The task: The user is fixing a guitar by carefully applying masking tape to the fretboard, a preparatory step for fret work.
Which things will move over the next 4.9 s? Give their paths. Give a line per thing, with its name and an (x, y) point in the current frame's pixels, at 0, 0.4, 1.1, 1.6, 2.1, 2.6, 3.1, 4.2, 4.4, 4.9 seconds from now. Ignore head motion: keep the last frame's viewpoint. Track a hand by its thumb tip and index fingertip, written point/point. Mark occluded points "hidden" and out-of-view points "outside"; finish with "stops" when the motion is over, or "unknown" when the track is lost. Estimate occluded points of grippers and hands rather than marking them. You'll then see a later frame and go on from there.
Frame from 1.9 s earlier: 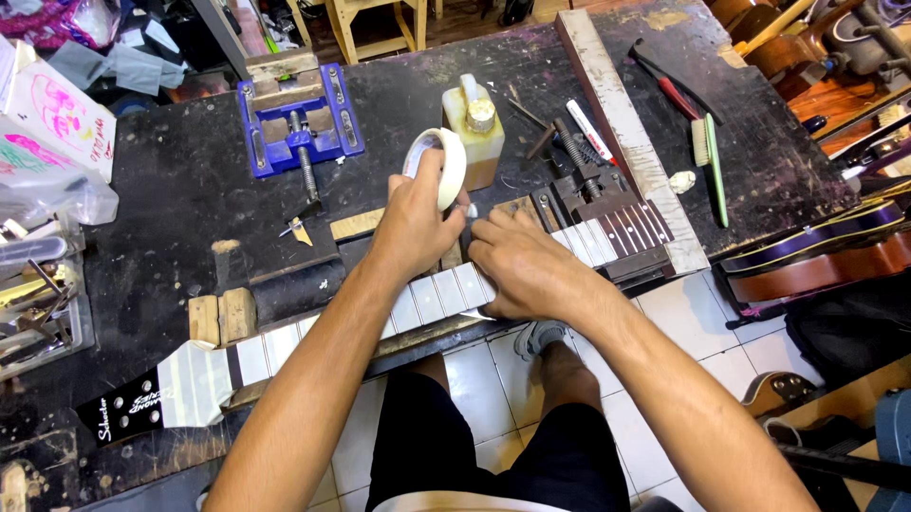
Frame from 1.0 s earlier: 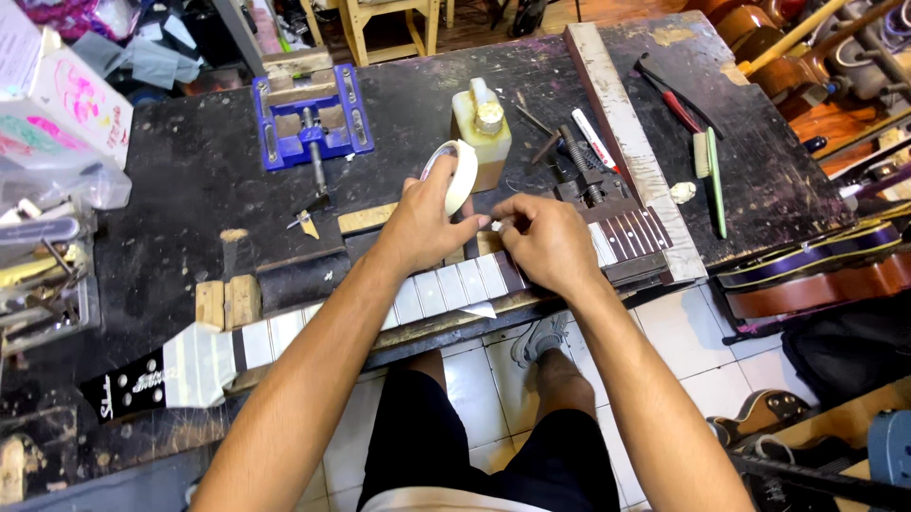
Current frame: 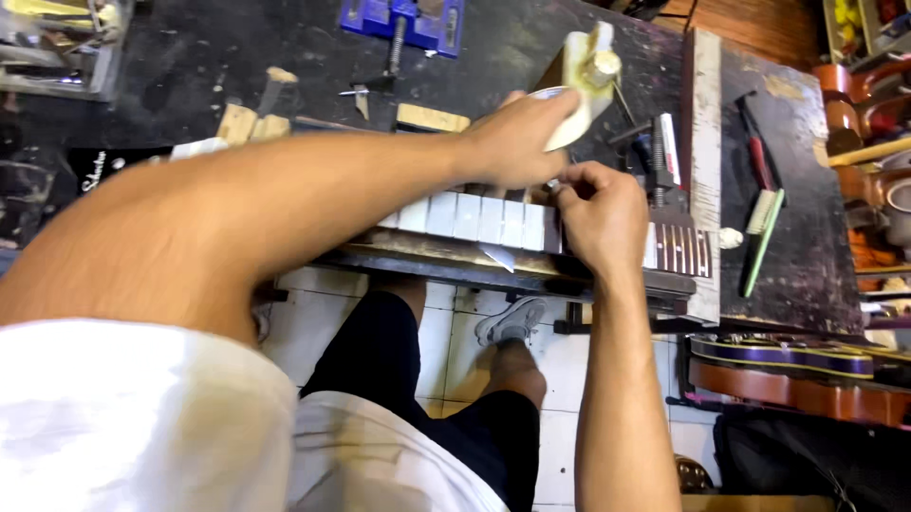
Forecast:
roll of masking tape: (561, 119) (589, 126) (553, 138) (553, 139) (531, 113) (556, 125) (578, 139) (525, 327) (566, 323) (558, 311)
left hand: (552, 151)/(561, 133) (598, 167)/(602, 130) (557, 172)/(560, 145) (566, 178)/(560, 150) (559, 148)/(543, 123) (565, 132)/(570, 140) (594, 189)/(589, 172) (536, 237)/(523, 255) (579, 192)/(550, 202) (573, 192)/(549, 202)
right hand: (566, 190)/(557, 180) (565, 193)/(563, 182) (566, 183)/(558, 167) (573, 184)/(574, 167) (590, 168)/(586, 175) (578, 176)/(565, 167) (602, 206)/(605, 151) (511, 375)/(518, 372) (570, 349)/(536, 338) (558, 331)/(536, 331)

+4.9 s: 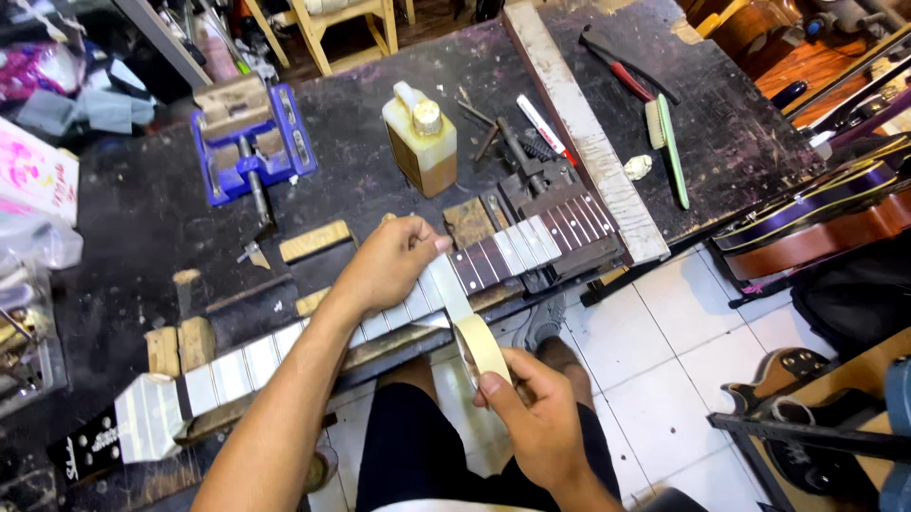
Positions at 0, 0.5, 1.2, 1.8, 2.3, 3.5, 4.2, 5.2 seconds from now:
small steel cutter blade: hidden hidden hidden hidden hidden (421, 317) (437, 331) (442, 329)
left hand: (448, 236)/(433, 256) (449, 239)/(436, 258) (450, 240)/(437, 258) (450, 241)/(436, 259) (471, 280)/(441, 253) (438, 329)/(424, 326) (448, 336)/(441, 331) (432, 335)/(433, 336)
right hand: (486, 376)/(473, 383) (492, 372)/(470, 356) (491, 373)/(470, 358) (498, 375)/(478, 370) (496, 374)/(478, 373) (494, 364)/(485, 359) (496, 374)/(485, 363) (502, 378)/(489, 365)

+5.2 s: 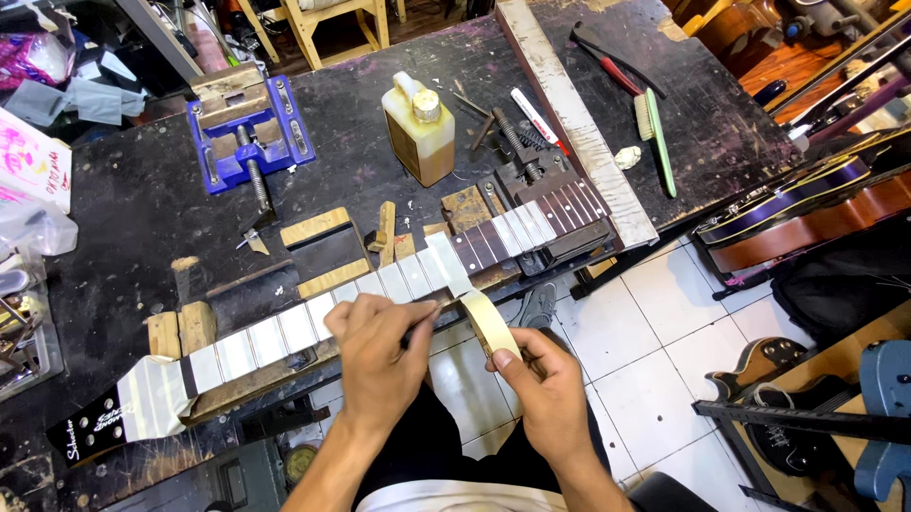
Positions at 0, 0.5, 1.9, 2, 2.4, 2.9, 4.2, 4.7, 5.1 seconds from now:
roll of masking tape: (488, 327) (483, 331) (409, 304) stops
small steel cutter blade: (443, 306) hidden (456, 216) (454, 211) (420, 188) (447, 264) (495, 253) (481, 257) (457, 262)
left hand: (433, 312)/(435, 313) (462, 273)/(454, 273) (419, 218)/(425, 222) (410, 220)/(415, 221) (413, 218)/(429, 227) (424, 231)/(430, 229) (461, 254)/(444, 243) (439, 229)/(432, 242) (423, 235)/(431, 245)
right hand: (501, 352)/(488, 342) (488, 354)/(480, 352) (464, 238)/(462, 234) (460, 230)/(462, 232) (429, 203)/(428, 205) (462, 289)/(462, 286) (499, 276)/(501, 274) (484, 280)/(486, 250) (471, 277)/(467, 254)

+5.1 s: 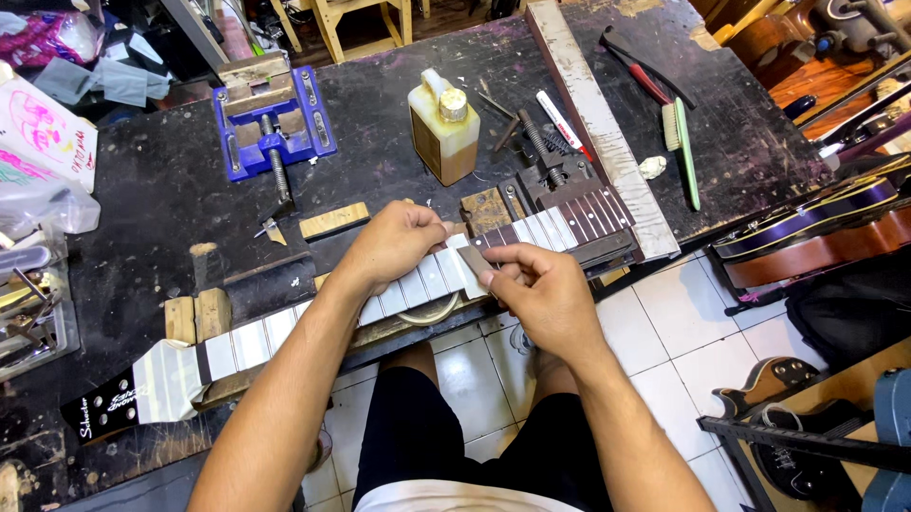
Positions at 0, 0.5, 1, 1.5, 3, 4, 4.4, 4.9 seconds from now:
small steel cutter blade: (475, 263) (470, 260) (463, 258) (480, 327) hidden hidden hidden hidden
small masking tape offcut: hidden hidden hidden hidden (439, 220) (448, 202) (446, 192) (459, 199)
left hand: (441, 233)/(449, 244) (445, 236)/(447, 249) (445, 235)/(448, 244) (459, 230)/(432, 252) (422, 201)/(430, 203) (438, 202)/(442, 196) (436, 189)/(442, 180) (452, 198)/(463, 190)
right hand: (488, 279)/(486, 255) (485, 277)/(479, 254) (479, 264)/(460, 256) (500, 338)/(482, 328) (499, 292)/(493, 282) (475, 295)/(463, 252) (449, 239)/(450, 214) (465, 209)/(462, 212)

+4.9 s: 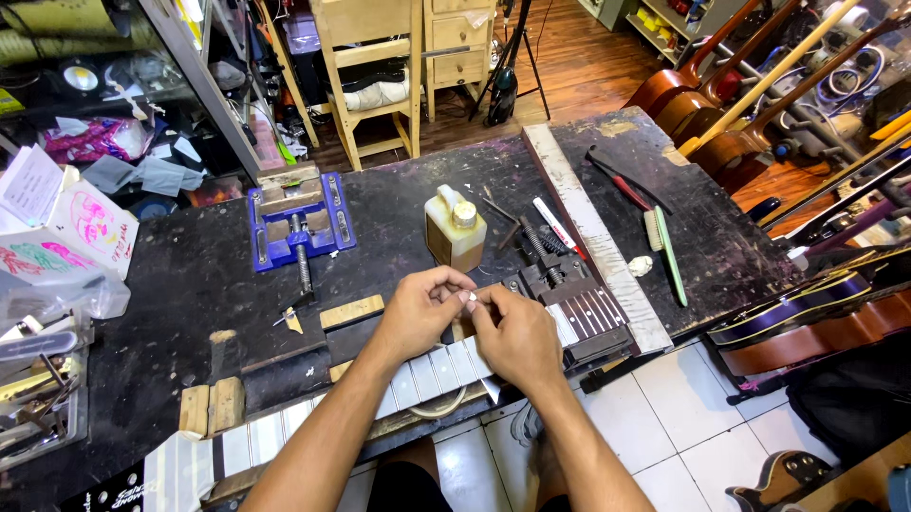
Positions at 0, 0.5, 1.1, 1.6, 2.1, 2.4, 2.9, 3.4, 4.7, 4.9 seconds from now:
roll of masking tape: (436, 394) (436, 394) (436, 394) (436, 394) (456, 436) (495, 405) (506, 402) (493, 422) (525, 427) (526, 427)
left hand: (464, 296)/(474, 288) (472, 317)/(481, 297) (459, 279)/(452, 307) (463, 299)/(434, 309) (460, 302)/(454, 298) (452, 285)/(465, 278) (489, 359)/(485, 368) (499, 358)/(485, 372) (490, 313)/(471, 332) (490, 313)/(471, 333)
right hand: (476, 308)/(473, 310) (485, 303)/(482, 300) (474, 316)/(467, 304) (443, 431)/(444, 416) (480, 473)/(463, 454) (520, 450)/(514, 438) (523, 449)/(517, 414) (515, 475)/(511, 462) (534, 446)/(523, 453) (534, 446)/(524, 458)

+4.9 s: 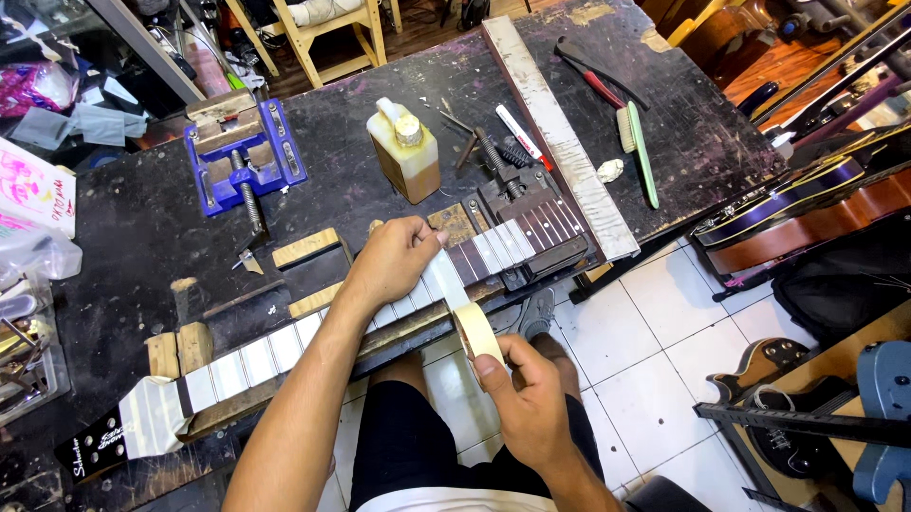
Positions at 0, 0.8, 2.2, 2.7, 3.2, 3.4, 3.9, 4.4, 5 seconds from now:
left hand: (443, 232)/(425, 255) (442, 234)/(426, 255) (448, 232)/(416, 259) (456, 246)/(421, 266) (448, 274)/(450, 271) (453, 281)/(452, 274) (458, 254)/(437, 244) (473, 376)/(481, 380) (491, 353)/(475, 380)
right hand: (483, 357)/(476, 369) (486, 358)/(480, 375) (493, 354)/(479, 367) (491, 356)/(482, 375) (497, 357)/(484, 369) (495, 356)/(483, 369) (498, 355)/(488, 377) (505, 352)/(485, 338) (484, 305)/(472, 303)

